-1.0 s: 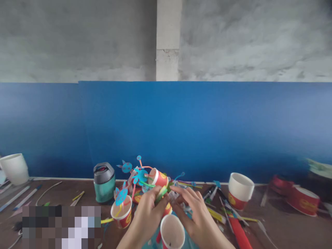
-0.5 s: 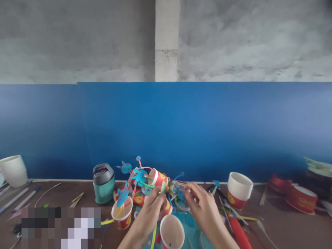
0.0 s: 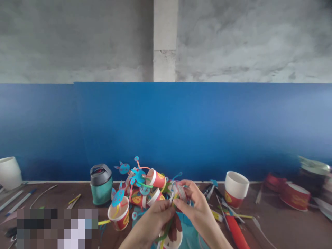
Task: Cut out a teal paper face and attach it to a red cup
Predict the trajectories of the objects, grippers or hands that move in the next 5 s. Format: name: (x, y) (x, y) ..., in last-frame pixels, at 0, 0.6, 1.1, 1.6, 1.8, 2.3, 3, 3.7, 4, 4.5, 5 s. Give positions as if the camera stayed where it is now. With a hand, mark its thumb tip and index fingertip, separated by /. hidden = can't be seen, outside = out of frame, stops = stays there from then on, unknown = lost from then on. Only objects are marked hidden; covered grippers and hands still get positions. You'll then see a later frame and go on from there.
left hand: (179, 202)/(180, 217) (179, 208)/(185, 219) (180, 206)/(186, 216) (176, 201)/(179, 214) (172, 200)/(175, 209) (178, 203)/(181, 217) (178, 198)/(172, 217) (173, 194)/(174, 206) (175, 195)/(174, 199) (176, 204)/(184, 220) (181, 210)/(188, 227)
right hand: (175, 199)/(178, 187) (174, 199)/(178, 187) (176, 201)/(177, 187) (177, 195)/(177, 185) (181, 188)/(180, 189) (177, 196)/(179, 187) (177, 193)/(180, 186) (177, 192)/(180, 186) (176, 193)/(179, 186) (173, 198)/(176, 190) (173, 200)/(175, 191)

